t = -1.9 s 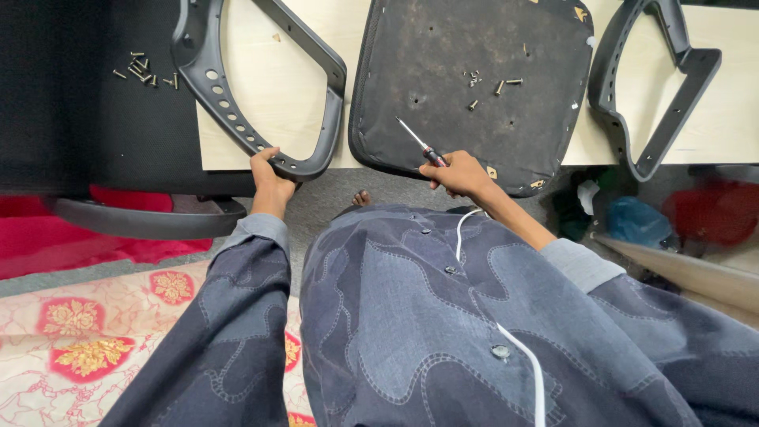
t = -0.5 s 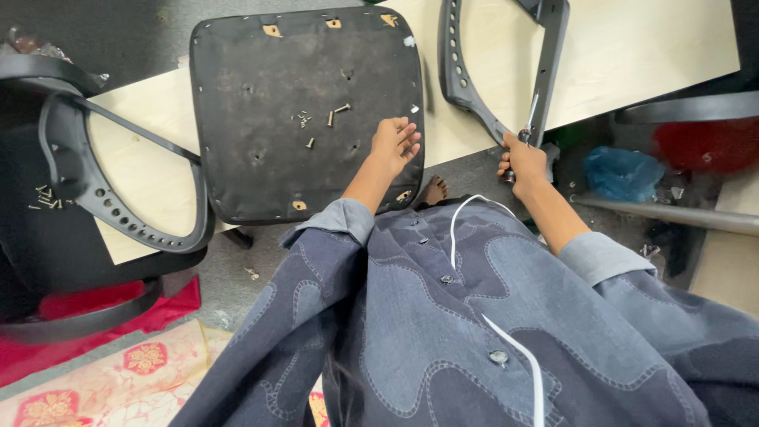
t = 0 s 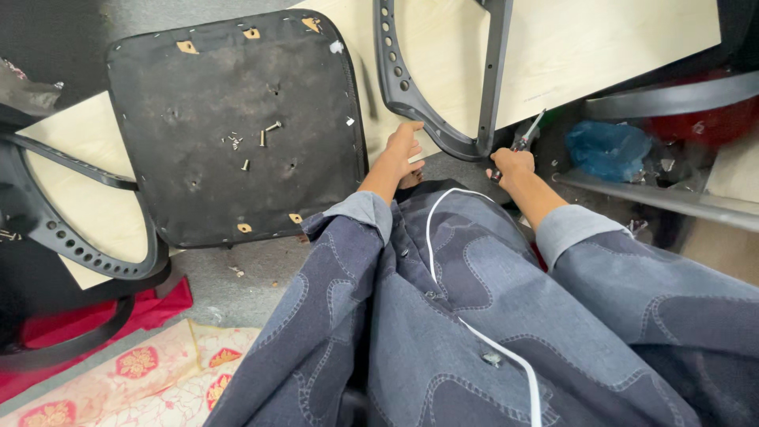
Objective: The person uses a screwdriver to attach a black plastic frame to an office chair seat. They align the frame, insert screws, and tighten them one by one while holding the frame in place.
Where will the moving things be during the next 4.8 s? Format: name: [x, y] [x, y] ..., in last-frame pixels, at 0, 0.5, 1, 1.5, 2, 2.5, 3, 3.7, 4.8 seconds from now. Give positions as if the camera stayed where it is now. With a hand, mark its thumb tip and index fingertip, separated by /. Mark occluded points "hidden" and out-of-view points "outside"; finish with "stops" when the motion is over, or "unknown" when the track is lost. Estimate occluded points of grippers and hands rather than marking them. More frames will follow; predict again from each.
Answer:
screwdriver with red and black handle: [524, 140] [504, 126] [503, 136] [443, 149] [356, 178] [357, 194] [316, 208] [297, 185] [303, 182]
black plastic armrest frame with holes: [439, 65] [449, 65] [441, 68] [330, 121] [193, 208] [206, 219] [220, 235] [218, 245] [177, 231]
left hand: [419, 125]/[412, 130] [435, 107]/[426, 120] [422, 121]/[418, 131] [348, 171]/[350, 177] [270, 230]/[280, 242] [294, 240]/[302, 245] [284, 245]/[290, 251] [260, 262]/[255, 250] [257, 203]/[258, 201]
right hand: [494, 154]/[502, 154] [484, 144]/[492, 140] [474, 156]/[489, 147] [418, 182]/[426, 166] [346, 214]/[351, 197] [352, 221]/[352, 202] [309, 215]/[325, 223] [295, 192]/[303, 195] [300, 190]/[312, 194]

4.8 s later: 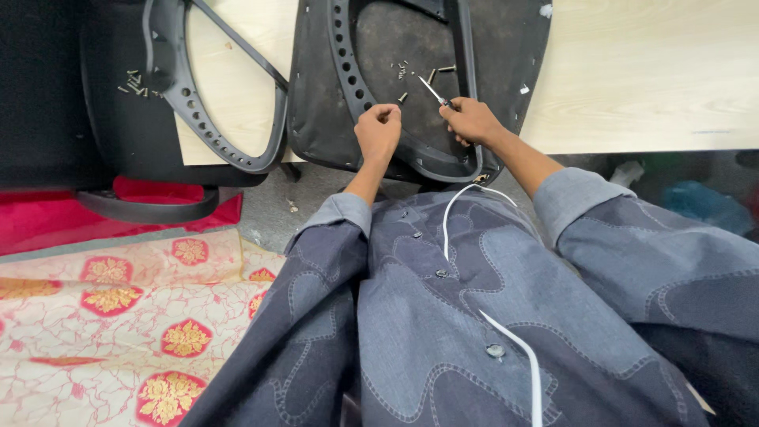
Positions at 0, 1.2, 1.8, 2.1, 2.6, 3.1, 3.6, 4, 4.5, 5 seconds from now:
screwdriver with red and black handle: [445, 103] [471, 112] [469, 126] [469, 127] [472, 129] [468, 143] [477, 156] [486, 154] [509, 159] [504, 164]
black plastic armrest frame with holes: [401, 81] [401, 81] [401, 81] [401, 81] [401, 81] [401, 81] [401, 81] [401, 81] [435, 58] [433, 77]
small metal screw: hidden [425, 83] [422, 103] [421, 102] [424, 103] [431, 110] [447, 119] [454, 117] [476, 131] hidden
left hand: [395, 109]/[394, 108] [420, 74]/[424, 75] [415, 98]/[421, 104] [415, 99]/[421, 105] [417, 97]/[423, 104] [427, 104]/[432, 111] [432, 114]/[442, 115] [438, 114]/[448, 115] [449, 142]/[454, 136] [458, 173]/[455, 142]
right hand: [441, 109]/[446, 119] [472, 123]/[471, 119] [470, 140]/[470, 122] [472, 141]/[470, 123] [473, 144]/[473, 125] [472, 157]/[470, 145] [482, 163]/[476, 156] [491, 162]/[485, 157] [514, 173]/[514, 160] [506, 174]/[511, 165]

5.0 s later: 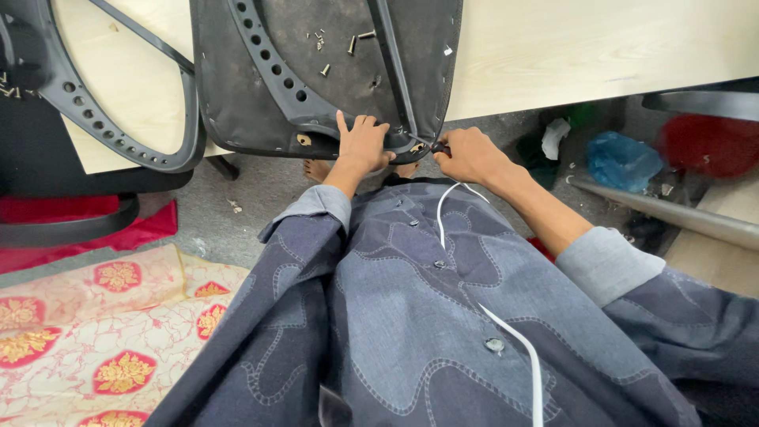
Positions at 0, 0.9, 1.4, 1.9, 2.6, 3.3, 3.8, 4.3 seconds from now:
left hand: [393, 158]/[386, 126] [396, 158]/[385, 129] [397, 157]/[385, 130] [398, 158]/[386, 130] [397, 158]/[386, 136] [395, 154]/[387, 142] [391, 154]/[394, 138] [392, 153]/[399, 143]
right hand: [438, 157]/[443, 146] [435, 155]/[441, 142] [434, 146]/[436, 160] [440, 157]/[449, 133] [434, 153]/[445, 126] [438, 151]/[448, 132] [437, 138]/[443, 155] [444, 141]/[452, 139]

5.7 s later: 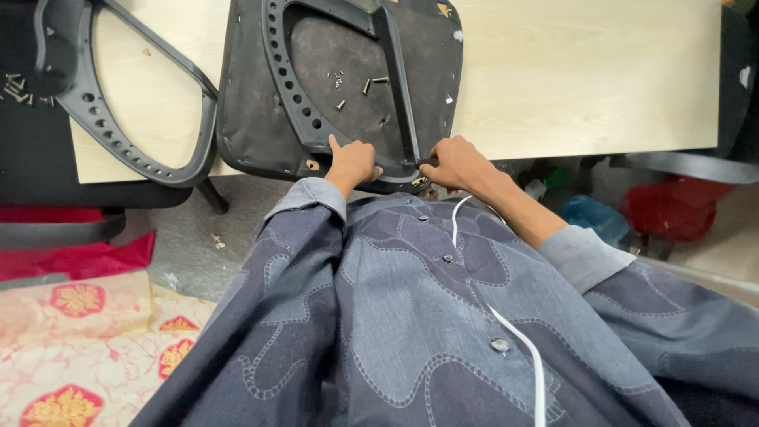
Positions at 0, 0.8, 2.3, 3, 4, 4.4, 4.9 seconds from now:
black plastic armrest frame with holes: [338, 93] [346, 91] [348, 94] [347, 93] [344, 98] [345, 102] [345, 108]
left hand: [378, 173]/[367, 162] [387, 179]/[370, 160] [389, 179]/[373, 160] [390, 180]/[373, 162] [406, 164]/[407, 165] [408, 163]/[422, 168] [410, 169]/[418, 169]
right hand: [427, 169]/[438, 164] [422, 149]/[440, 160] [427, 165]/[437, 186] [427, 157]/[433, 174] [430, 168]/[437, 164] [415, 158]/[420, 176] [414, 170]/[430, 181]

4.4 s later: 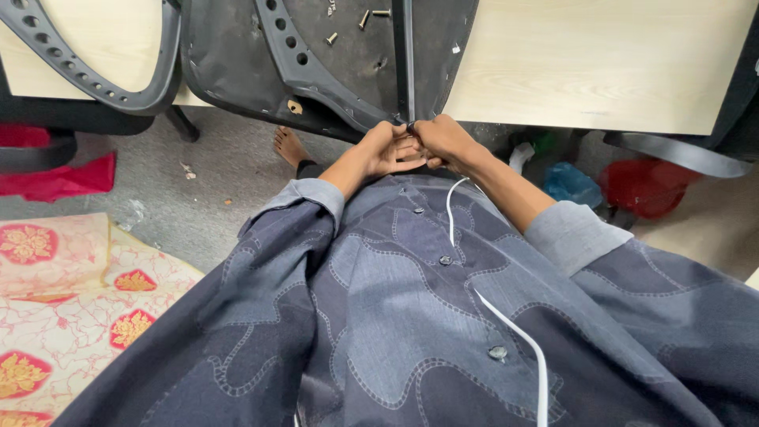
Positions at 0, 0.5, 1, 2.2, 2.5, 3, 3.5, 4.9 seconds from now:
screwdriver with red and black handle: [412, 127] [413, 134] [412, 141] [411, 139] [411, 139] [408, 136] [410, 135] [405, 143]
right hand: [412, 123]/[415, 143] [411, 137]/[427, 150] [406, 151]/[424, 154] [415, 133]/[415, 143] [405, 141]/[430, 149] [415, 135]/[421, 159] [408, 135]/[416, 164] [403, 143]/[416, 165]

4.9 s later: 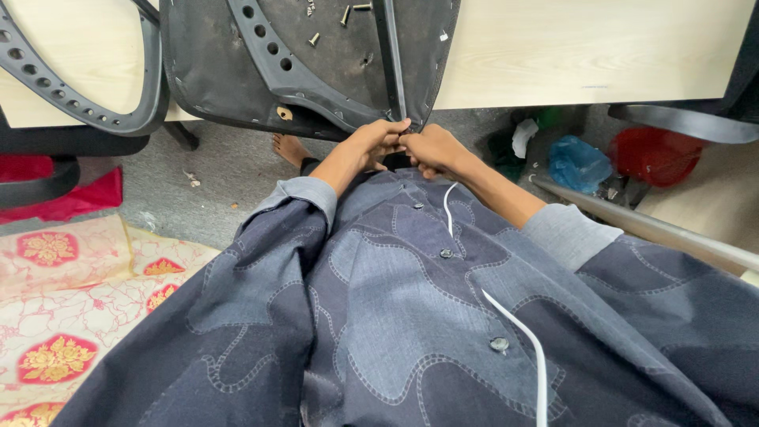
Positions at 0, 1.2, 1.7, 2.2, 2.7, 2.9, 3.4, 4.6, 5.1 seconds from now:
screwdriver with red and black handle: [404, 138] [411, 133] [415, 133] [413, 140] [413, 138] [413, 142] [417, 115] [387, 129] [393, 138]
black plastic armrest frame with holes: [317, 50] [320, 53] [319, 54] [319, 53] [321, 53] [320, 52] [318, 48] [316, 63] [328, 64]
left hand: [408, 122]/[411, 137] [413, 122]/[406, 136] [410, 124]/[411, 136] [405, 123]/[412, 134] [412, 125]/[404, 145] [385, 120]/[387, 155] [360, 124]/[360, 126] [341, 153]/[336, 135] [335, 152]/[326, 135]
right hand: [403, 138]/[417, 159] [405, 142]/[423, 144] [404, 140]/[424, 161] [406, 126]/[410, 145] [404, 147]/[425, 163] [408, 131]/[415, 154] [416, 125]/[413, 107] [382, 138]/[390, 125] [402, 149]/[405, 127]

